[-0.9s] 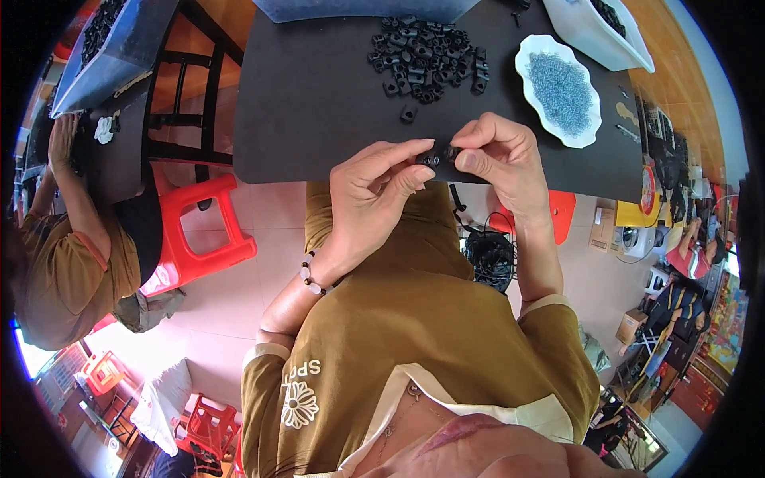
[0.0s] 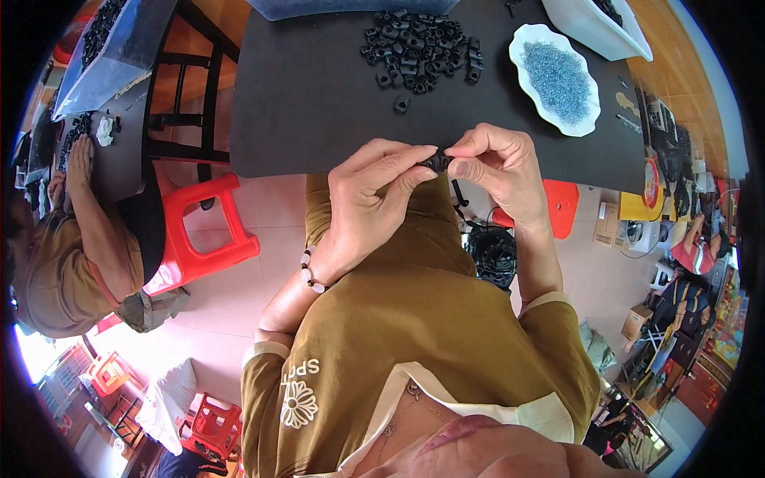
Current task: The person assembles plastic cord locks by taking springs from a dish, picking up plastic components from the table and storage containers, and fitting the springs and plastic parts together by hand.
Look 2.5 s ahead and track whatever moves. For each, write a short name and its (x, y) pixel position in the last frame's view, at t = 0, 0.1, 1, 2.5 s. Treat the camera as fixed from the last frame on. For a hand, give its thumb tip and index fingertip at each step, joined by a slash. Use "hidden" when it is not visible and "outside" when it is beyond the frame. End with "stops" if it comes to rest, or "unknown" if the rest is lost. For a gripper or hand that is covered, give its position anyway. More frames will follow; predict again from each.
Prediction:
right hand: (448, 166)/(450, 158) (446, 166)/(448, 160) (437, 170)/(444, 167) (483, 133)/(425, 143)

